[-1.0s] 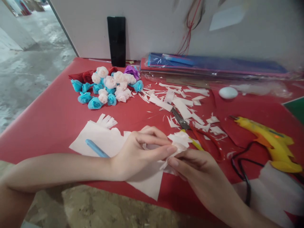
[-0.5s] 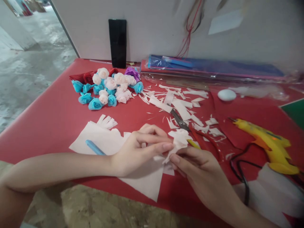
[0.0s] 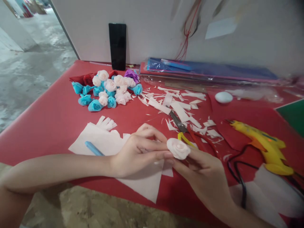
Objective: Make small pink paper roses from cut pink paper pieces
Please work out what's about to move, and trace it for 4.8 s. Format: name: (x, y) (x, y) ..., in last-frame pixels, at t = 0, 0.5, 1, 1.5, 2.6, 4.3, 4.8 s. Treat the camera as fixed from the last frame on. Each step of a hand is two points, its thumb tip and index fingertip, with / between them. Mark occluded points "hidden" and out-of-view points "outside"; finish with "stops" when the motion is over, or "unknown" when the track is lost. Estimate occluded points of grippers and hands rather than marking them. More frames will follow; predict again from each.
small pink paper rose: (178, 149) (181, 166) (179, 157) (219, 122) (90, 101) stops
left hand: (175, 153)/(182, 159) (171, 156)/(184, 165) (169, 151)/(172, 155) (164, 161)/(173, 168) (132, 186)/(134, 186) (127, 187)/(132, 187) (127, 184)/(132, 187)
right hand: (165, 156)/(169, 165) (174, 153)/(168, 158) (172, 155)/(169, 159) (190, 127)/(192, 122) (88, 99)/(85, 95) unknown

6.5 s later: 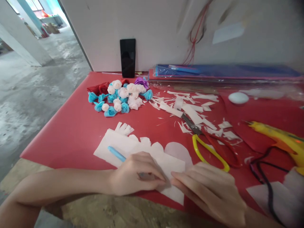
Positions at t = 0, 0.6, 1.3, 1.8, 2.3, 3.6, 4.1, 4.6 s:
left hand: (167, 185)/(164, 185) (170, 188)/(175, 191) (166, 177)/(170, 183) (159, 158)/(159, 162) (146, 130)/(141, 132) unknown
right hand: (174, 177)/(173, 177) (198, 203)/(166, 184) (201, 209)/(169, 189) (173, 158)/(175, 166) (161, 129)/(157, 127) (152, 135)/(148, 127) (152, 137)/(148, 130) (155, 136)/(153, 129)

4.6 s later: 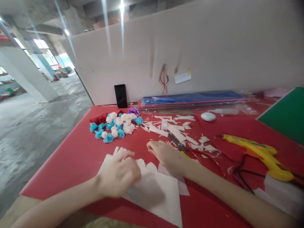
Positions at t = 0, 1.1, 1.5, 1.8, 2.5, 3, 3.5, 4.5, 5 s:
thin wooden toothpick: hidden (161, 155) (160, 156) (159, 159) (158, 165) (157, 163) (157, 163) (157, 164) (159, 171)
cut pink paper petal: (141, 163) (141, 163) (141, 163) (141, 163) (141, 163) (142, 164) (142, 164) (142, 161) (153, 172)
left hand: (141, 165)/(145, 157) (152, 169)/(155, 172) (143, 151)/(142, 153) (139, 145)/(132, 153) (142, 163)/(143, 160) (144, 163)/(142, 164) (142, 161)/(144, 165) (141, 159)/(141, 161) (150, 164)/(152, 166)
right hand: (148, 156)/(146, 150) (162, 160)/(161, 167) (160, 161)/(159, 167) (161, 166)/(158, 166) (160, 171)/(153, 169) (159, 170)/(153, 168) (158, 171)/(155, 169) (158, 170)/(155, 169) (157, 178)/(155, 173)

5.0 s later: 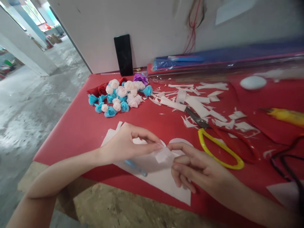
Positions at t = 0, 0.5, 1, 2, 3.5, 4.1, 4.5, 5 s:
thin wooden toothpick: (171, 153) (177, 156) (179, 151) hidden hidden hidden hidden hidden
cut pink paper petal: (164, 154) (174, 156) (174, 150) (179, 150) (178, 153) (178, 152) (176, 151) (175, 146)
left hand: (160, 146)/(162, 147) (171, 142)/(180, 150) (170, 149)/(172, 150) (175, 150)/(175, 153) (169, 153)/(174, 155) (173, 154)/(167, 156) (172, 154)/(166, 157) (168, 140)/(163, 140)
right hand: (169, 161)/(166, 154) (173, 163)/(168, 156) (175, 159)/(175, 163) (173, 159)/(176, 163) (174, 160)/(172, 171) (174, 160)/(170, 155) (177, 156)/(175, 162) (181, 152)/(181, 157)

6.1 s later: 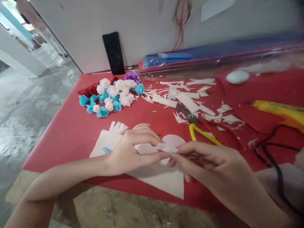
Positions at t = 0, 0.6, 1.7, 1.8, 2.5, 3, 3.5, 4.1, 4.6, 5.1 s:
left hand: (170, 155)/(167, 152) (167, 155)/(160, 159) (159, 152)/(163, 156) (159, 152)/(164, 157) (165, 150)/(163, 149) (166, 153)/(167, 155) (163, 154)/(158, 158) (161, 149)/(158, 153) (167, 155)/(169, 155) (167, 154)/(170, 154)
right hand: (172, 156)/(171, 164) (169, 156)/(167, 156) (167, 157)/(174, 164) (166, 158)/(174, 165) (170, 158)/(173, 165) (174, 160)/(173, 165) (168, 161)/(163, 157) (172, 159)/(174, 172) (169, 160)/(174, 171) (171, 157)/(171, 168)

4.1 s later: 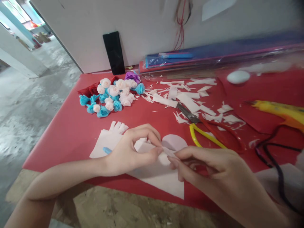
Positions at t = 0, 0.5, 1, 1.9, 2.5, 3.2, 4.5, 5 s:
cut pink paper petal: (169, 153) (171, 151) (171, 151) (170, 153) (170, 153) (168, 155) (167, 158) (166, 159)
left hand: (161, 149)/(159, 153) (167, 155)/(169, 155) (167, 154)/(171, 154) (168, 155)/(164, 155) (168, 156)/(163, 157) (169, 160)/(164, 159) (170, 162)/(163, 162) (170, 162)/(162, 163)
right hand: (173, 159)/(174, 172) (169, 160)/(175, 170) (171, 157)/(171, 168) (176, 155)/(174, 171) (173, 157)/(174, 175) (175, 158)/(176, 181) (180, 161)/(170, 169) (175, 160)/(168, 172)

